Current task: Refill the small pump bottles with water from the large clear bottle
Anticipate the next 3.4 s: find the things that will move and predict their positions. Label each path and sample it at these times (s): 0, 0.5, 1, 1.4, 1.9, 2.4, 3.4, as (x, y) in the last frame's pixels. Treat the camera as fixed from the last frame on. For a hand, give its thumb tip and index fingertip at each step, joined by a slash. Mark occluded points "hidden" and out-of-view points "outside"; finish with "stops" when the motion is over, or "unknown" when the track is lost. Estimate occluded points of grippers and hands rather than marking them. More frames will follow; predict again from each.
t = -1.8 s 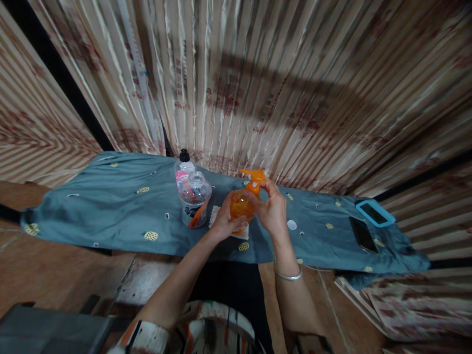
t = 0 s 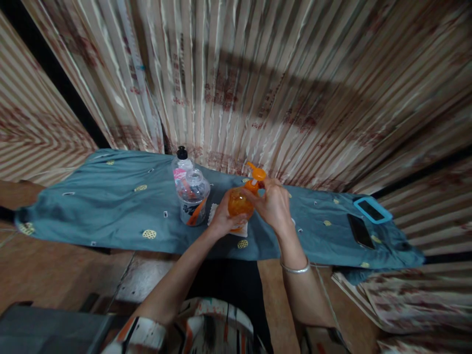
left hand: (249, 215)/(239, 191) (249, 197)/(248, 183) (253, 193)/(249, 183) (252, 193)/(248, 184) (251, 194)/(247, 184) (252, 193)/(246, 181) (248, 194)/(248, 183)

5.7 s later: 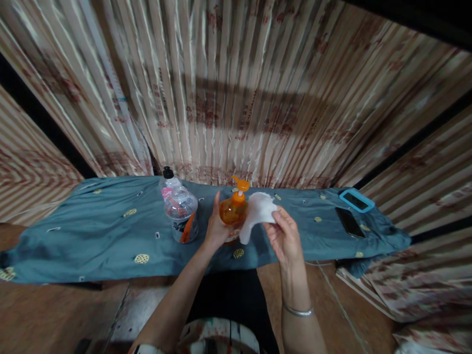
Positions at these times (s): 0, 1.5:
white paper tissue: (257, 212) (228, 221)
left hand: (243, 221)/(219, 191) (234, 235)/(218, 203)
right hand: (267, 211)/(264, 210) (228, 200)/(232, 200)

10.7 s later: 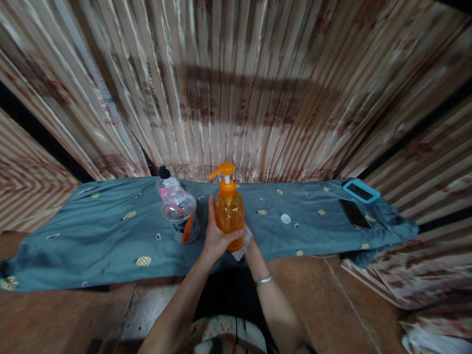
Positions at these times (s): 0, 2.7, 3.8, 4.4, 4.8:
orange pump bottle: (229, 211) (264, 181) stops
white paper tissue: hidden (250, 234) (226, 230) (233, 225) (228, 227)

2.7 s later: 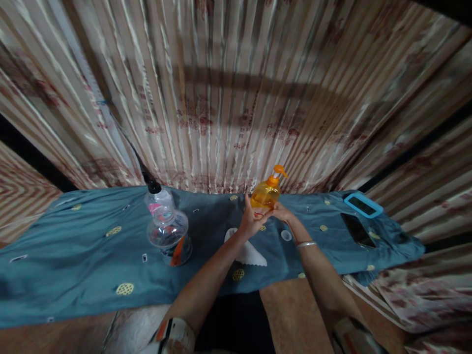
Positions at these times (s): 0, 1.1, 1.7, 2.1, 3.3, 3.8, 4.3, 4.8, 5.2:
white paper tissue: (249, 252) (222, 251) (229, 246) (224, 246) (240, 261) stops
small clear bottle with pink label: (159, 205) (159, 205) (159, 205) (159, 205) (167, 204) (227, 236) (226, 237) (229, 233) (231, 229)
black bottle cap: (153, 186) (153, 186) (153, 186) (153, 186) (173, 187) (234, 213) (230, 217) (234, 214) (235, 214)
right hand: (255, 206)/(258, 208) (223, 257)/(231, 241) (238, 236)/(240, 233) (226, 251)/(226, 239) (162, 190)/(169, 192) (225, 217)/(229, 215) (217, 222)/(223, 217) (224, 221)/(225, 219) (224, 224)/(228, 203)

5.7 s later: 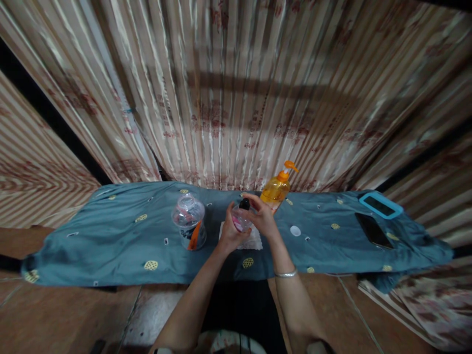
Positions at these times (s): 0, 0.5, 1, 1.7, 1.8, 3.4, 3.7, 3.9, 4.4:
black bottle cap: (244, 204) (246, 203) (273, 227) (276, 239) (276, 239) hidden hidden hidden hidden
large clear bottle with orange label: (190, 222) (190, 222) (190, 222) (190, 222) (190, 222) (268, 264) (288, 257) (287, 253) (284, 249)
left hand: (251, 229)/(234, 202) (250, 229)/(234, 203) (251, 230)/(232, 201) (252, 238)/(226, 206) (233, 256)/(216, 231) (259, 279)/(249, 232) (249, 236)/(223, 203) (253, 235)/(229, 204) (250, 237)/(231, 210)
right hand: (239, 210)/(243, 197) (236, 207)/(239, 202) (267, 224)/(270, 223) (267, 246)/(282, 232) (267, 252)/(281, 238) (296, 305)/(276, 289) (313, 294)/(297, 280) (312, 286)/(301, 276) (308, 279)/(301, 273)

